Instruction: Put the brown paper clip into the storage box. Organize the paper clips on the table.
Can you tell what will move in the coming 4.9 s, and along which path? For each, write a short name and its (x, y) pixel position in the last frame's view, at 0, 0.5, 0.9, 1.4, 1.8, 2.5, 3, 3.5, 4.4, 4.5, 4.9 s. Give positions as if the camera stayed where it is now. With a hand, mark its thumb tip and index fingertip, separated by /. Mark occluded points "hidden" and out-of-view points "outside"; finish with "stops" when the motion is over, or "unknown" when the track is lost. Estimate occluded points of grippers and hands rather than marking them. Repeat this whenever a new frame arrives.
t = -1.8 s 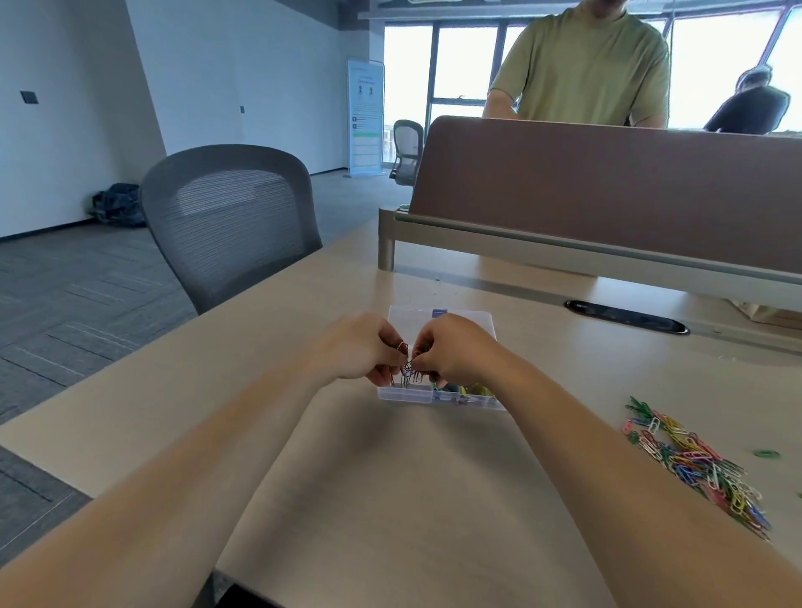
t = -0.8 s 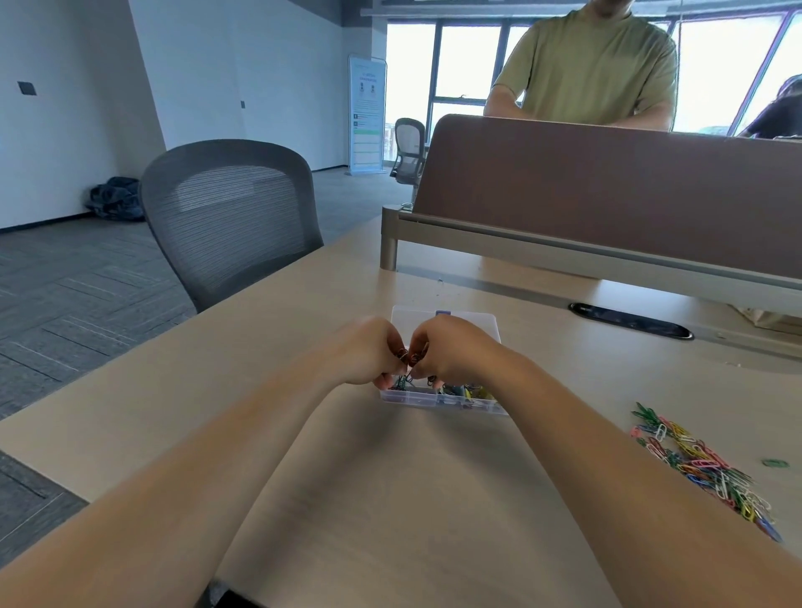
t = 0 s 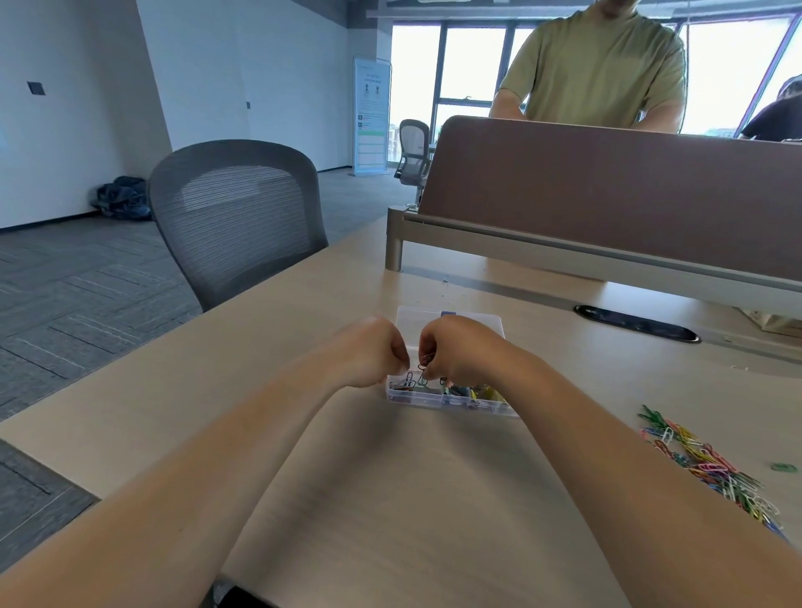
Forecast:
green paper clip: hidden hidden hidden (412, 423) (412, 423) (412, 423) (433, 437) (605, 482) hidden hidden hidden
pile of colored paper clips: (709, 464) (709, 464) (709, 464) (709, 464) (709, 464) (709, 464) (709, 464) (709, 464) (702, 507) stops
left hand: (401, 361)/(409, 366) (403, 355)/(408, 359) (391, 357)/(394, 363) (402, 368)/(406, 368) (393, 365)/(398, 369) (407, 369)/(411, 374) (411, 438)/(410, 453) (602, 483)/(608, 477) (656, 458)/(679, 467) (643, 445)/(668, 434) (642, 476)/(666, 465)
right hand: (424, 373)/(422, 363) (417, 370)/(415, 358) (407, 373)/(399, 361) (426, 373)/(412, 367) (433, 369)/(422, 366) (435, 373)/(425, 369) (470, 412)/(470, 416) (670, 458)/(640, 452) (716, 455)/(661, 451) (730, 456)/(678, 447) (718, 470)/(669, 457)

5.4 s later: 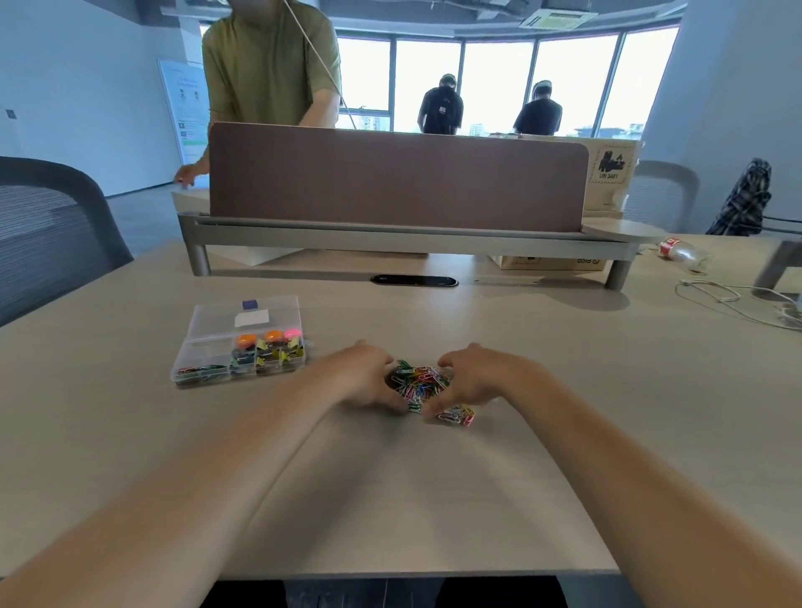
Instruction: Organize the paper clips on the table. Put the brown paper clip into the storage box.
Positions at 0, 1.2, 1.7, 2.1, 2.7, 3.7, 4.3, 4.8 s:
small bunch of paper clips: hidden (416, 359) (413, 348) (396, 346) (232, 318) (188, 340) (200, 346) (206, 353)
left hand: (411, 408)/(388, 382) (412, 361)/(410, 364) (407, 347)/(408, 349) (389, 348)/(387, 355) (220, 321)/(218, 332) (181, 338)/(187, 342) (192, 345)/(201, 341) (190, 346)/(203, 342)
right hand: (418, 412)/(439, 362) (425, 356)/(419, 354) (422, 354)/(423, 354) (407, 351)/(408, 353) (250, 320)/(251, 322) (203, 340)/(204, 340) (210, 342)/(211, 338) (226, 335)/(216, 341)

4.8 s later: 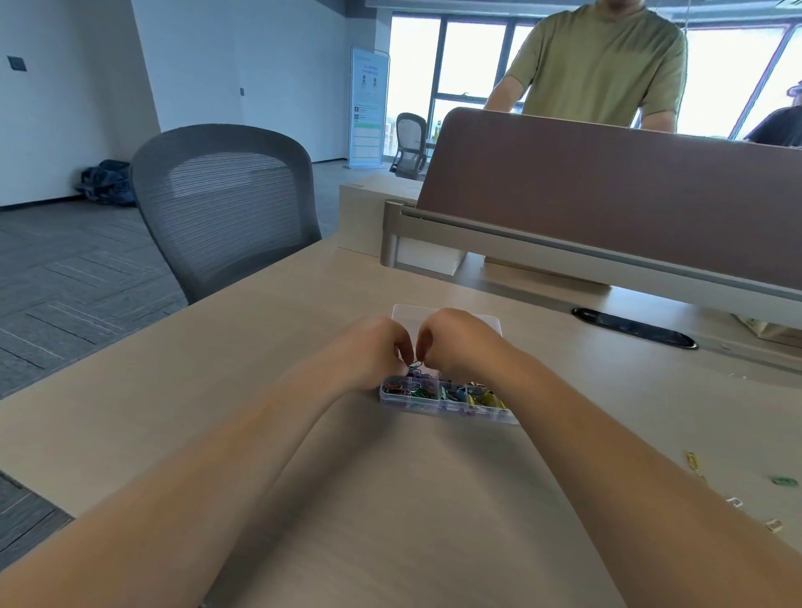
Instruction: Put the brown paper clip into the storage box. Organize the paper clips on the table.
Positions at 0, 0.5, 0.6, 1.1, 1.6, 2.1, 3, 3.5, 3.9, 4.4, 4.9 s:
pile of colored paper clips: (724, 496) (724, 496) (724, 496) (724, 496) (709, 533) (715, 522) (715, 502) stops
small bunch of paper clips: hidden hidden hidden hidden hidden hidden (725, 476) (721, 462) (633, 411) (451, 344) (409, 351)
left hand: (400, 361)/(412, 359) (401, 353)/(408, 356) (398, 359)/(405, 362) (444, 344)/(443, 356) (681, 508)/(671, 466) (698, 532)/(673, 507) (716, 475)/(706, 469) (710, 465)/(696, 465) (618, 409)/(611, 416) (435, 353)/(434, 356) (394, 355)/(398, 353)
right hand: (435, 356)/(421, 359) (427, 364)/(425, 353) (429, 366)/(423, 355) (457, 361)/(461, 373) (702, 502)/(692, 481) (750, 569)/(711, 480) (744, 484)/(745, 483) (743, 469)/(740, 469) (642, 404)/(645, 412) (462, 344)/(466, 346) (410, 344)/(415, 345)

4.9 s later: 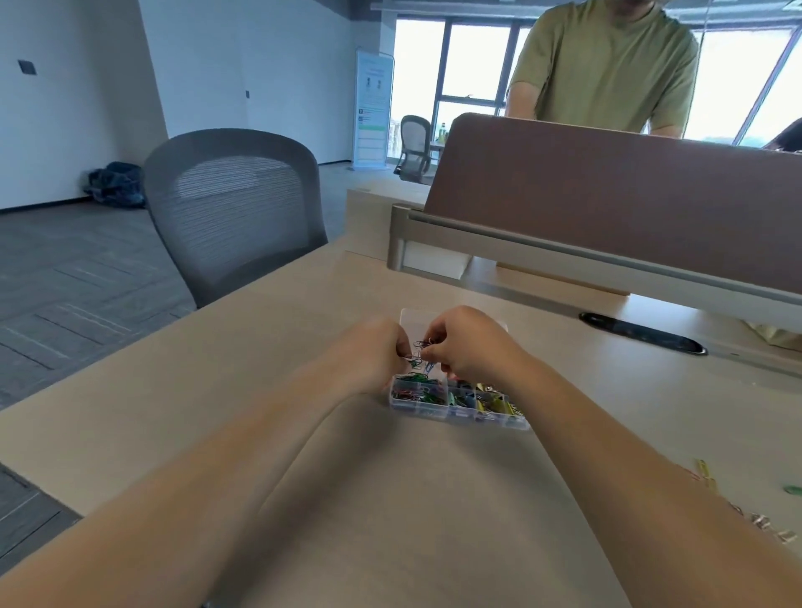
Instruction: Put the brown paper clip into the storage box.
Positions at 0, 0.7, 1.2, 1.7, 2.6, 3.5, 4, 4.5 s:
small bunch of paper clips: (419, 357) (418, 367) (419, 369) (422, 377) stops
right hand: (420, 350)/(424, 351) (421, 368)/(418, 358) (424, 369)/(417, 356) (436, 366)/(422, 355) (431, 363)/(423, 363) (434, 365)/(423, 358) (434, 361)/(426, 358) (429, 369)/(420, 362)

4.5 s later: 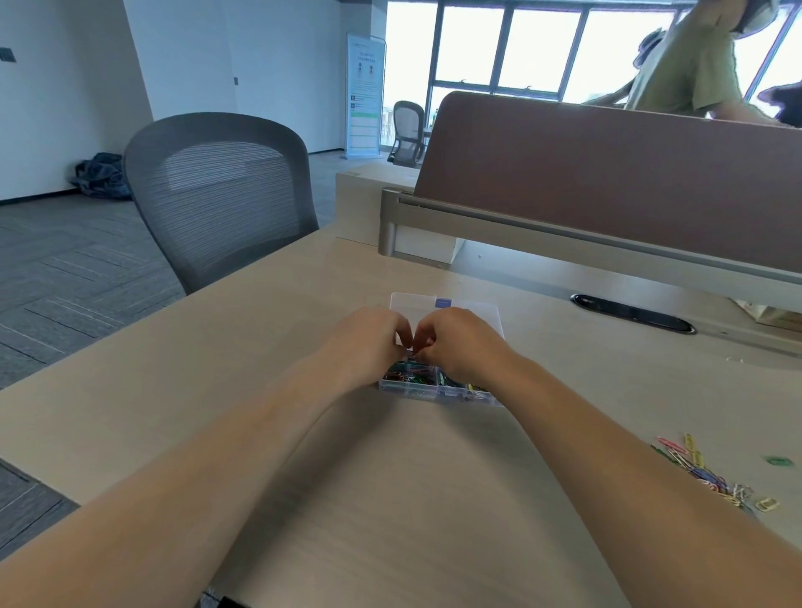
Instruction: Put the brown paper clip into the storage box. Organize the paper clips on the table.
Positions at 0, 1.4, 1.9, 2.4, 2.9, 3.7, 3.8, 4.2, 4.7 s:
pile of colored paper clips: (709, 475) (709, 475) (709, 475) (784, 536) (770, 536) (716, 492) (712, 490) (702, 492) (701, 466)
bunch of brown paper clips: hidden hidden hidden hidden hidden hidden hidden (744, 484) (762, 477)
left hand: (405, 342)/(412, 336) (406, 340)/(413, 339) (526, 339)/(517, 354) (713, 521)/(687, 453) (713, 505)/(720, 485) (721, 512)/(700, 474) (718, 499)/(705, 478) (719, 480)/(711, 487) (741, 463)/(737, 463)
right hand: (419, 350)/(410, 344) (426, 350)/(415, 347) (536, 357)/(531, 364) (764, 530)/(754, 486) (775, 557)/(760, 499) (733, 527)/(715, 475) (739, 521)/(718, 476) (762, 500)/(748, 487) (777, 489)/(769, 487)

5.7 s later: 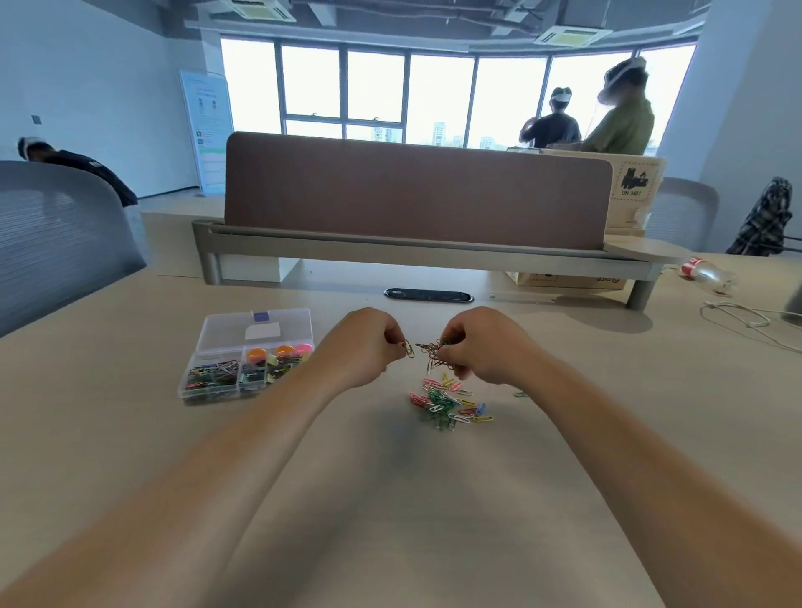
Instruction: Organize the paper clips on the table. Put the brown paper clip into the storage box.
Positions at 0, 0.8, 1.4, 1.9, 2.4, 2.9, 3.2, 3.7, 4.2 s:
bunch of brown paper clips: (427, 353) (225, 314) (199, 333) (204, 344) (208, 351) (211, 361) stops
left hand: (405, 343)/(404, 346) (205, 310)/(206, 313) (193, 331)/(194, 332) (197, 338)/(204, 337) (197, 347)/(212, 342) (202, 348)/(219, 350) (193, 346)/(221, 349) (210, 333)/(232, 333) (383, 364)/(387, 359)
right hand: (436, 349)/(443, 358) (242, 311)/(249, 317) (216, 332)/(220, 335) (215, 343)/(221, 344) (225, 343)/(221, 339) (235, 346)/(231, 349) (242, 350)/(237, 350) (250, 329)/(242, 330) (415, 359)/(401, 358)

